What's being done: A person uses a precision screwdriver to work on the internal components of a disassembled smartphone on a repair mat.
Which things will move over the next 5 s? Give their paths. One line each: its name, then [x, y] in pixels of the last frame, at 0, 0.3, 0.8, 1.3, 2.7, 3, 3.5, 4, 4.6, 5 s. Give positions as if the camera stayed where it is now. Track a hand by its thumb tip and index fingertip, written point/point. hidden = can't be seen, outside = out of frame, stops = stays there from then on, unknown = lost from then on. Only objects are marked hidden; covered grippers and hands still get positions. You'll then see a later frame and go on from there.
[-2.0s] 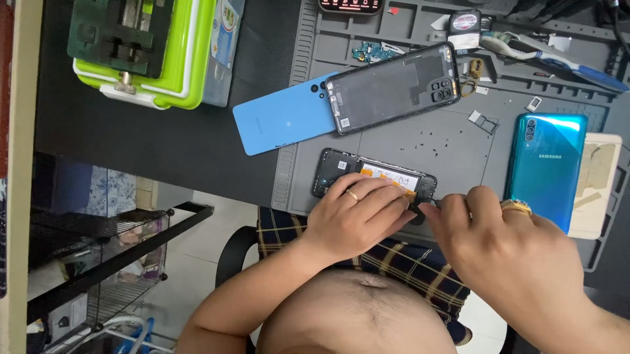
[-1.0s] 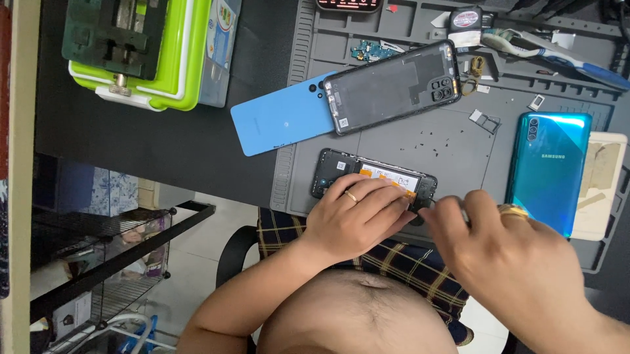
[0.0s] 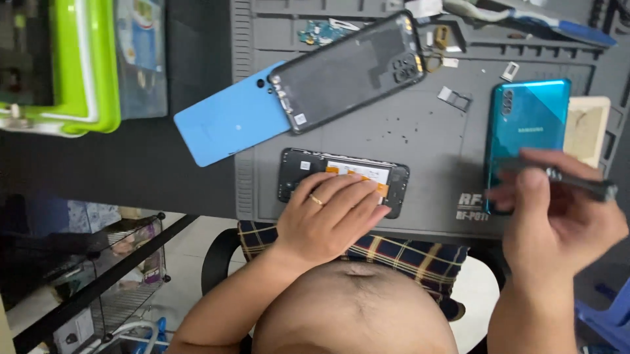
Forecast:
dark precision screwdriver: [551, 175] [526, 159] [529, 162] [454, 218] [461, 218] [450, 216] [402, 197] stops
left hand: [387, 204]/[376, 196] [389, 203]/[375, 196] [385, 202]/[374, 194] [393, 211]/[376, 194] [393, 210]/[377, 194] [390, 208]/[377, 194] [388, 220]/[377, 198] [382, 216]/[373, 197] [384, 215]/[375, 197] [386, 212]/[381, 195]
right hand: [529, 164]/[524, 153] [506, 147]/[506, 140] [508, 153]/[506, 145] [438, 216]/[434, 203] [444, 215]/[443, 202] [432, 211]/[435, 199] [408, 206]/[434, 209] [439, 194]/[436, 204] [398, 202]/[457, 231] [410, 215]/[424, 200]

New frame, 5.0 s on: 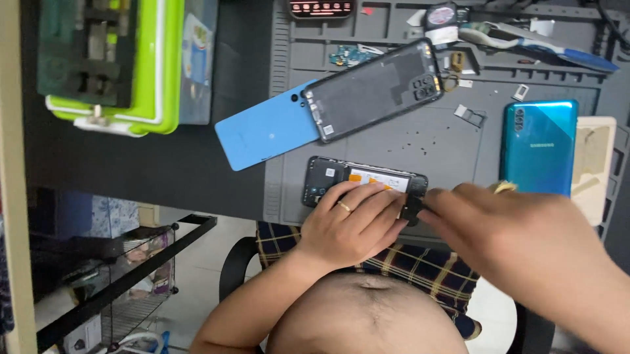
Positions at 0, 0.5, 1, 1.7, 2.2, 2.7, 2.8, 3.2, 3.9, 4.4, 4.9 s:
dark precision screwdriver: [423, 202] [504, 141] [502, 139] [457, 213] [457, 214] [463, 214] [484, 207] [475, 193] [463, 194] [435, 180] [433, 180]
left hand: [406, 217]/[402, 202] [405, 214]/[404, 198] [405, 213]/[402, 201] [399, 205]/[394, 209] [399, 207]/[391, 209] [409, 222]/[391, 202] [372, 215]/[364, 193] [297, 176]/[296, 164] [292, 174]/[296, 166] [291, 176]/[292, 167] [291, 179]/[293, 171]
right hand: [429, 221]/[442, 206] [487, 140]/[490, 133] [485, 136]/[488, 129] [441, 218]/[440, 202] [440, 218]/[441, 204] [448, 216]/[446, 203] [468, 209]/[468, 196] [459, 193]/[464, 182] [443, 186]/[449, 181] [473, 197]/[433, 190] [421, 189]/[472, 196]

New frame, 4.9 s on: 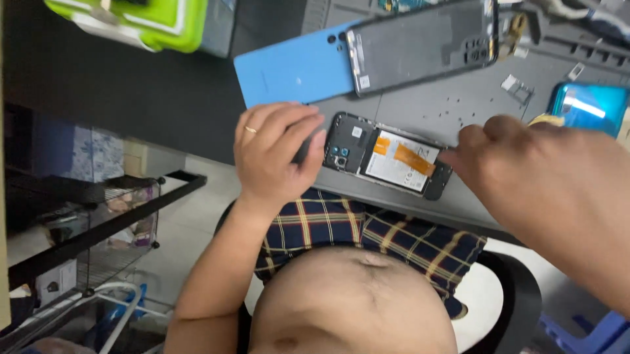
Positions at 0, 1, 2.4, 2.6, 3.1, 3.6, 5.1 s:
dark precision screwdriver: [466, 152] [459, 152] [487, 157] [568, 161] [528, 134] [533, 163] [467, 150]
left hand: [320, 128]/[322, 120] [319, 127]/[324, 122] [322, 125]/[325, 118] [324, 123]/[326, 117] [319, 123]/[323, 118] [320, 122]/[325, 117] [363, 173]/[366, 133]
right hand: [452, 160]/[507, 172] [461, 155]/[495, 154] [476, 160]/[490, 153] [523, 155]/[542, 143] [507, 125]/[510, 121] [509, 153]/[511, 147] [474, 171]/[480, 132]

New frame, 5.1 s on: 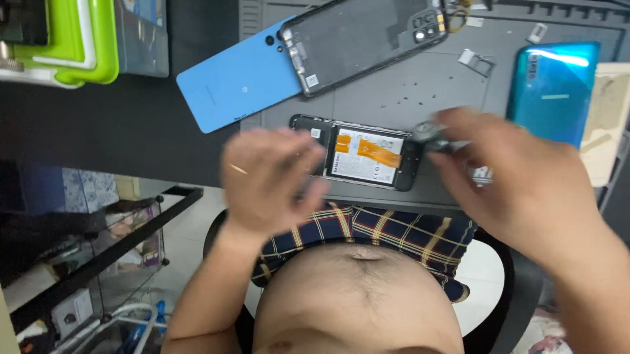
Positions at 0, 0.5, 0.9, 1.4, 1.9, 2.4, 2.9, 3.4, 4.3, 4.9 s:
dark precision screwdriver: [433, 140] [527, 142] [495, 152] [495, 152] [486, 158] [469, 152] [455, 148] [442, 144] [442, 149] [570, 157]
left hand: [328, 180]/[321, 141] [415, 194]/[412, 153] [427, 200]/[422, 147] [426, 195]/[420, 147] [423, 193]/[419, 146] [418, 190]/[414, 151] [417, 189]/[414, 152] [416, 186]/[414, 152] [417, 184]/[414, 152] [404, 189]/[413, 155]
right hand: [444, 161]/[443, 120] [501, 142]/[524, 129] [474, 152]/[491, 141] [475, 153]/[492, 140] [463, 154]/[478, 144] [493, 156]/[468, 151] [434, 158]/[471, 151] [436, 149]/[493, 159] [443, 151]/[480, 156] [546, 165]/[558, 146]

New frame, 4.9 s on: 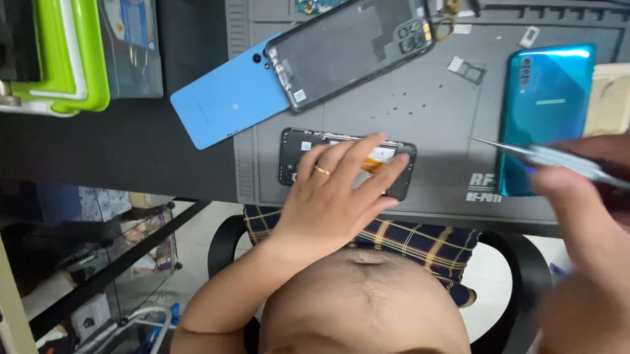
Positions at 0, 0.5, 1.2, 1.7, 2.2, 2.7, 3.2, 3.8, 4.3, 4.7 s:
dark precision screwdriver: [561, 160] [547, 190] [603, 190] [513, 96] [512, 91] [509, 133] [457, 168] [454, 168] [439, 167] hidden
opened black smartphone with exposed battery: [346, 164] [346, 169] [366, 168] [363, 172] [363, 169] [364, 168] [361, 169] [360, 168] [360, 171] [355, 173]
left hand: [393, 196]/[398, 163] [389, 198]/[377, 167] [338, 150]/[335, 119] [338, 157]/[314, 99] [379, 186]/[377, 171] [377, 175]/[371, 167] [379, 173]/[372, 166] [379, 174]/[372, 166] [394, 186]/[386, 160] [393, 190]/[390, 158]
right hand: [536, 169]/[549, 149] [536, 191]/[557, 174] [584, 184]/[591, 167] [492, 94]/[500, 85] [490, 87]/[496, 80] [483, 127]/[485, 118] [435, 163]/[439, 151] [433, 165]/[437, 151] [416, 170]/[413, 146] [460, 154]/[431, 157]

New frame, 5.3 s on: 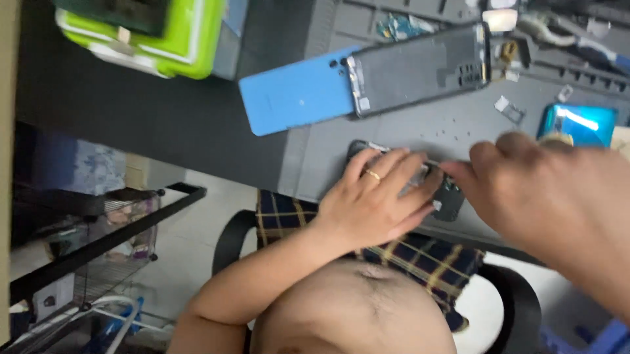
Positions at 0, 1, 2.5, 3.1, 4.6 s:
dark precision screwdriver: hidden [461, 171] [519, 153] [517, 181] [483, 210]
left hand: [436, 201]/[438, 173] [431, 196]/[436, 175] [435, 193]/[442, 163] [425, 180]/[425, 168] [426, 186]/[415, 194]
right hand: [450, 167]/[505, 185] [446, 182]/[507, 185] [496, 146]/[503, 139] [490, 173]/[493, 166] [463, 207]/[466, 195]

